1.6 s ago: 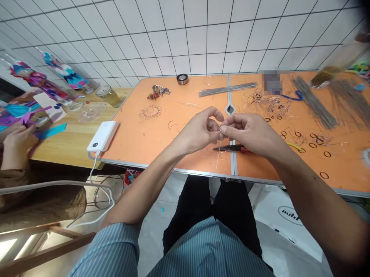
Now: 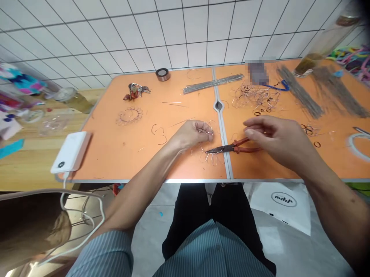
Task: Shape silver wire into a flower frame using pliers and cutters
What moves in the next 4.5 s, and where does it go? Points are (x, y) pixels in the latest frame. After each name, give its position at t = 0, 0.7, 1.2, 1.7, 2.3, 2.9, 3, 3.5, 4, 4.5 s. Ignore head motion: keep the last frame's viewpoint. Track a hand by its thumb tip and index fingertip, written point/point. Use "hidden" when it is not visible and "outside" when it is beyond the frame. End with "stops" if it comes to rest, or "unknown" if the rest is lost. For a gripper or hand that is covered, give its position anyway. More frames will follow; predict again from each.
silver wire flower frame: (208, 144) (205, 135) (212, 116) (207, 118) (208, 120) (209, 123) (209, 124) (206, 124) (207, 123) (209, 126)
left hand: (215, 139)/(211, 136) (210, 130)/(207, 126) (200, 109)/(190, 104) (220, 120)/(212, 124) (215, 123)/(211, 125) (215, 122)/(212, 126) (215, 122)/(211, 126) (214, 123)/(210, 127) (217, 125)/(212, 127) (219, 122)/(213, 122)
right hand: (247, 132)/(243, 128) (210, 126)/(216, 129) (228, 109)/(232, 112) (222, 111)/(224, 115) (224, 107)/(225, 114) (222, 110)/(223, 111) (221, 110)/(223, 111) (220, 111)/(222, 111) (221, 111)/(221, 114) (217, 121)/(222, 125)

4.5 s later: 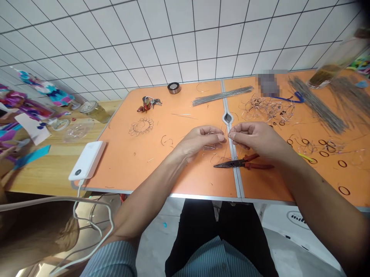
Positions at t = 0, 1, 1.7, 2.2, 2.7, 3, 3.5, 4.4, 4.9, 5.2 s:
left hand: (229, 137)/(223, 136) (218, 128)/(217, 132) (217, 124)/(217, 127) (218, 126)/(221, 126) (220, 127)/(221, 127) (217, 127)/(218, 127) (225, 130)/(217, 129) (219, 123)/(218, 131) (219, 124)/(219, 132) (220, 126)/(219, 134)
right hand: (227, 136)/(231, 140) (226, 143)/(225, 146) (224, 141)/(225, 149) (222, 142)/(226, 152) (217, 138)/(223, 148) (217, 140)/(219, 148) (218, 141)/(218, 144) (236, 135)/(226, 133) (232, 130)/(222, 132) (231, 129)/(220, 130)

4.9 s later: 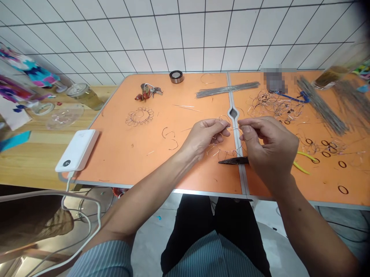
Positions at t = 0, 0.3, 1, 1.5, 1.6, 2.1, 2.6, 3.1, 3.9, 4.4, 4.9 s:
left hand: (230, 118)/(229, 127) (231, 120)/(229, 129) (232, 123)/(230, 130) (232, 124)/(231, 132) (232, 123)/(230, 132) (232, 124)/(232, 131) (232, 123)/(231, 131) (232, 124)/(231, 131) (229, 125)/(232, 129) (232, 125)/(232, 129) (230, 127)/(230, 130)
right hand: (246, 125)/(235, 126) (245, 123)/(234, 124) (243, 126)/(232, 127) (241, 126)/(230, 128) (241, 126)/(230, 128) (246, 125)/(234, 128) (243, 126)/(230, 128) (242, 128)/(229, 132) (244, 129)/(232, 133) (243, 131)/(232, 136) (245, 129)/(237, 132)

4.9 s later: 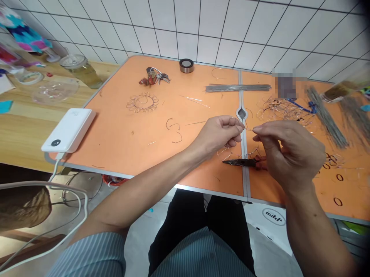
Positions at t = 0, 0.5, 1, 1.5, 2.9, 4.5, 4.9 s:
silver wire flower frame: (234, 140) (234, 140) (238, 139) (239, 138) (237, 136) (247, 125) (244, 114)
yellow-handled pliers: (312, 167) (312, 167) (312, 167) (312, 167) (312, 167) hidden (342, 159)
left hand: (242, 128)/(243, 130) (244, 127)/(244, 128) (248, 128)/(244, 131) (247, 124)/(245, 127) (248, 127)/(238, 132) (252, 101)/(232, 110) (255, 91)/(235, 100)
right hand: (261, 131)/(254, 134) (258, 142)/(246, 142) (259, 150)/(246, 149) (254, 147)/(244, 147) (244, 141)/(240, 145) unknown

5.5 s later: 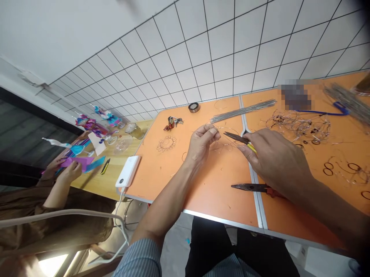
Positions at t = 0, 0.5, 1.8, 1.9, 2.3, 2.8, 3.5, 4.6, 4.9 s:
yellow-handled pliers: (247, 142) (244, 144) (244, 144) (244, 144) (243, 143) (245, 143) (246, 143) (252, 143) (293, 133)
right hand: (241, 144)/(246, 143) (239, 145)/(245, 142) (241, 143)/(248, 142) (241, 144)/(248, 142) (242, 143)/(249, 145) (240, 143)/(249, 142) (243, 143)/(251, 145) (249, 144)/(248, 143) (275, 132)/(278, 131)

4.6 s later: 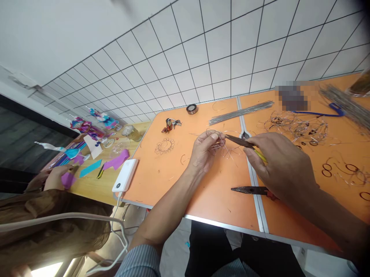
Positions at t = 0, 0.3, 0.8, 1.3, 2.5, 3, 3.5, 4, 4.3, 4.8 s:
silver wire flower frame: (223, 145) (223, 144) (222, 144) (221, 146) (232, 160) (233, 158) (231, 156) stops
yellow-handled pliers: (251, 146) (292, 135) (256, 163) stops
left hand: (221, 132)/(216, 138) (217, 131)/(213, 136) (210, 131)/(207, 133) (219, 133)/(216, 137) (238, 145)/(232, 149) (234, 144)/(231, 150) (235, 143)/(231, 150) (236, 147)/(230, 152) (234, 147)/(230, 151) (234, 149)/(227, 153)
right hand: (248, 147)/(247, 145) (274, 134)/(277, 134) (247, 151)/(249, 145) (241, 138)/(237, 134) (240, 150)/(237, 153) (246, 141)/(245, 145) (247, 141)/(246, 146) (246, 140)/(247, 143) (247, 142)/(244, 146) (244, 144)/(243, 147)

